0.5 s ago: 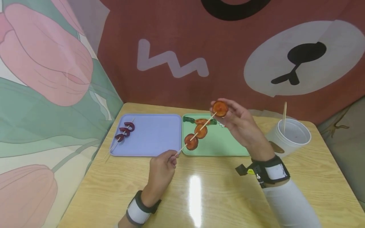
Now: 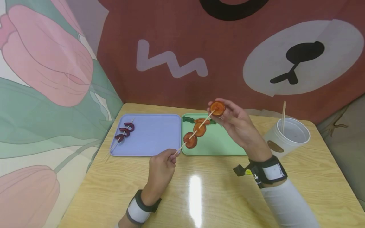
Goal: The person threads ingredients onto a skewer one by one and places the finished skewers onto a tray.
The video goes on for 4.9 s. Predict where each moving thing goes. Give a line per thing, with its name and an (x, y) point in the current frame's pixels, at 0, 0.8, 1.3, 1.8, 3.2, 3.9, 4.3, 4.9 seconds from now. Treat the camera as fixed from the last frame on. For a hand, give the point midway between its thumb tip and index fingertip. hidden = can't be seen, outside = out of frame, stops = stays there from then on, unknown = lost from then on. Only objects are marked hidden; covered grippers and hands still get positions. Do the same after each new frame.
wooden skewer with round orange slices: (194, 134) (194, 134) (194, 134) (194, 134) (193, 134) (194, 133) (193, 133) (166, 135)
round orange slice: (217, 108) (216, 108) (216, 110) (218, 109) (217, 109) (214, 112) (209, 115) (178, 119)
left hand: (176, 156) (175, 156) (175, 156) (175, 157) (175, 155) (175, 155) (175, 153) (154, 156)
right hand: (220, 106) (220, 106) (220, 107) (221, 107) (221, 107) (217, 110) (213, 113) (211, 118)

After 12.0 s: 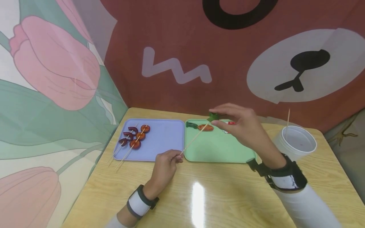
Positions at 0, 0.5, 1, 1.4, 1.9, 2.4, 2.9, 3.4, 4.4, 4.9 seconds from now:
wooden skewer: (197, 136) (198, 136) (198, 137) (199, 138) (208, 128) (196, 131) (188, 134) (187, 135) (195, 136) (193, 133)
green pepper piece: (213, 117) (214, 119) (213, 124) (212, 128) (191, 144) (182, 150) (174, 154) (174, 155) (182, 153) (182, 149)
orange chicken wing: (205, 127) (205, 127) (205, 127) (205, 127) (205, 127) (204, 128) (201, 125) (206, 119) (219, 106) (209, 110)
left hand: (183, 157) (183, 157) (184, 156) (182, 155) (188, 149) (179, 155) (172, 160) (171, 161) (179, 158) (179, 156)
right hand: (213, 119) (213, 122) (212, 128) (211, 131) (191, 145) (204, 129) (204, 126) (207, 121) (217, 103) (206, 112)

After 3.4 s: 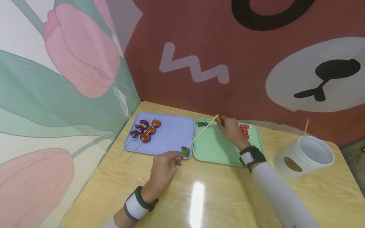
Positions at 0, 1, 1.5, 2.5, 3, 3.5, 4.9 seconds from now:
wooden skewer: (200, 134) (208, 135) (206, 132) (191, 126) (181, 134) (184, 135) (197, 136)
green pepper piece: (185, 152) (193, 151) (194, 147) (182, 140) (175, 150) (177, 151) (187, 150)
orange chicken wing: (219, 120) (239, 106) (228, 109) (191, 125) (182, 133) (184, 133) (197, 136)
green pepper piece: (203, 124) (203, 124) (203, 124) (203, 124) (202, 124) (205, 117) (217, 103)
left hand: (182, 158) (190, 156) (190, 153) (181, 145) (176, 158) (179, 158) (185, 155)
right hand: (219, 122) (236, 103) (224, 111) (208, 117) (206, 125) (205, 118) (220, 107)

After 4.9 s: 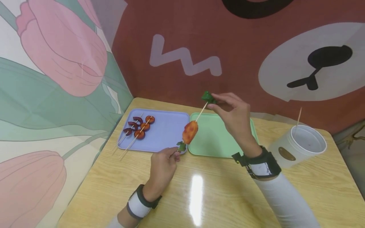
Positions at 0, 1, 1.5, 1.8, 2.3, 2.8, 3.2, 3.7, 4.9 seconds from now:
wooden skewer: (190, 132) (191, 129) (192, 128) (191, 127) (188, 123) (161, 124) (157, 129) (155, 132) (154, 134)
green pepper piece: (181, 146) (180, 143) (182, 141) (180, 140) (178, 137) (156, 135) (152, 136) stops
orange chicken wing: (190, 132) (190, 129) (192, 128) (191, 127) (188, 123) (161, 122) (158, 127) stops
green pepper piece: (209, 98) (211, 97) (206, 100) (202, 105) (192, 108) (167, 112) (162, 119) (161, 122) (161, 122)
wooden skewer: (298, 118) (298, 118) (298, 118) (298, 118) (298, 118) (298, 118) (298, 118) (298, 118) (324, 120)
left hand: (180, 152) (178, 147) (180, 147) (177, 145) (176, 142) (157, 143) (152, 145) (148, 145) (155, 130)
right hand: (212, 101) (214, 99) (209, 102) (205, 107) (197, 110) (229, 114) (240, 125) (279, 121) (342, 101)

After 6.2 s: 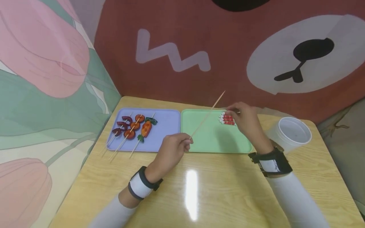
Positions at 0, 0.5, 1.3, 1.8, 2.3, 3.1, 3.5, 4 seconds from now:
wooden skewer: (206, 117) (198, 120) (199, 121) (200, 129) (197, 127) (200, 128) (200, 127) (197, 130)
red and white crab stick: (228, 123) (228, 123) (226, 126) (223, 108) (214, 109) (218, 108) (216, 110) (201, 122)
left hand: (194, 143) (187, 146) (189, 148) (183, 153) (179, 149) (180, 149) (181, 148) (183, 146)
right hand: (229, 112) (231, 123) (228, 127) (225, 110) (217, 113) (221, 111) (219, 113) (204, 126)

